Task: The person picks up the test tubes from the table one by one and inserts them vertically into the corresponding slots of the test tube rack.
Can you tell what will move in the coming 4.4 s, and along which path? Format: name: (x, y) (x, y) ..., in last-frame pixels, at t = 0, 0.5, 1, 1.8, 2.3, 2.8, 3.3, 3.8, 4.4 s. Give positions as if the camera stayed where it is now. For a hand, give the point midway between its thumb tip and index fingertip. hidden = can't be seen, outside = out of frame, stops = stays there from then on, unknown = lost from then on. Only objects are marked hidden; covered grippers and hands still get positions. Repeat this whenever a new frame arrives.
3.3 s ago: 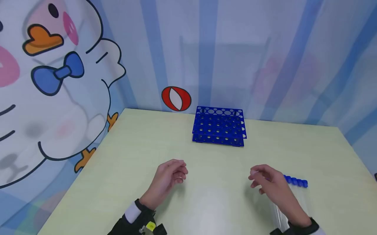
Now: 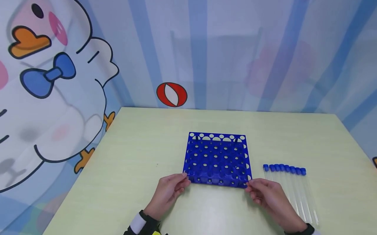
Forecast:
blue test tube rack: (217, 159) (222, 175) (222, 179) stops
clear test tube with blue cap: (270, 191) (270, 191) (270, 191) (270, 191) (270, 191) (265, 187) (260, 152) (211, 135) (193, 137)
left hand: (186, 171) (188, 189) (186, 191) (191, 163) stops
right hand: (244, 177) (250, 196) (257, 198) (260, 174) (260, 171) (256, 170) (254, 143) (207, 129) (191, 129)

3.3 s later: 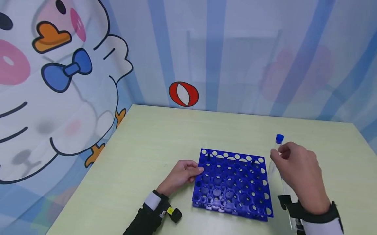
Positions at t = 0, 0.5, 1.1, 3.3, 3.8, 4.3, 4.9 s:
clear test tube with blue cap: (274, 159) (223, 138) (205, 138) (204, 148) stops
clear test tube with blue cap: (290, 198) (290, 198) (290, 198) hidden (283, 185) (276, 154) (226, 139)
right hand: (268, 149) (220, 132) (202, 131) unknown

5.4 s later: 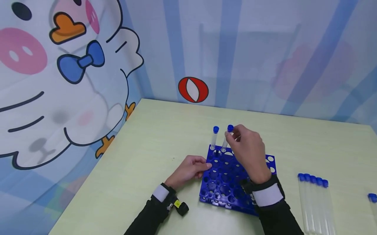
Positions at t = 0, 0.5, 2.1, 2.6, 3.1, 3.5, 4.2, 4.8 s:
clear test tube with blue cap: (376, 219) (376, 219) hidden hidden outside (348, 172) (276, 143) (244, 138)

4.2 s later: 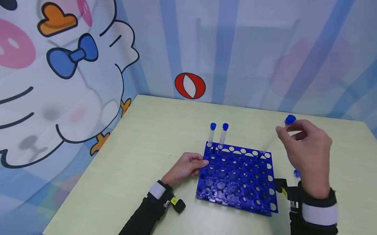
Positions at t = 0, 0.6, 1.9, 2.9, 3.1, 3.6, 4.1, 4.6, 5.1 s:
clear test tube with blue cap: (274, 139) (242, 134) (233, 143) stops
clear test tube with blue cap: (326, 208) (326, 208) (326, 208) (326, 208) (326, 208) (325, 206) (332, 189) (323, 161) (262, 139)
right hand: (275, 126) (242, 127) (232, 136) (313, 173) (317, 179) (314, 180) (323, 172) (320, 143) (264, 127)

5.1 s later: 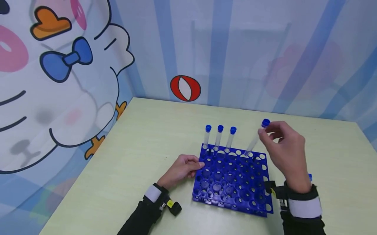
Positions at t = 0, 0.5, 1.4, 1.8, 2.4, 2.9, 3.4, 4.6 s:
clear test tube with blue cap: (255, 140) (243, 141) (240, 147) stops
clear test tube with blue cap: (315, 204) (315, 204) (315, 204) (315, 204) (315, 204) (313, 202) (324, 169) (264, 140)
right hand: (258, 128) (243, 131) (239, 137) (258, 140) (306, 178) (305, 180) (315, 154) (263, 130)

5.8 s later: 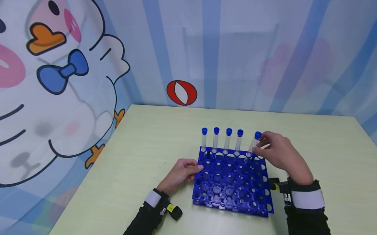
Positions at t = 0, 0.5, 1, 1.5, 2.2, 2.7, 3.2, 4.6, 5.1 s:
clear test tube with blue cap: (306, 200) (306, 200) (306, 200) (305, 198) (312, 157) (269, 142) (263, 150) stops
clear test tube with blue cap: (302, 198) (302, 198) (302, 198) (302, 198) (302, 198) (302, 198) (302, 198) (307, 199) (309, 180)
right hand: (250, 143) (284, 159) (297, 175) (295, 175) (305, 141) (269, 134) (262, 140) (296, 176) (298, 164)

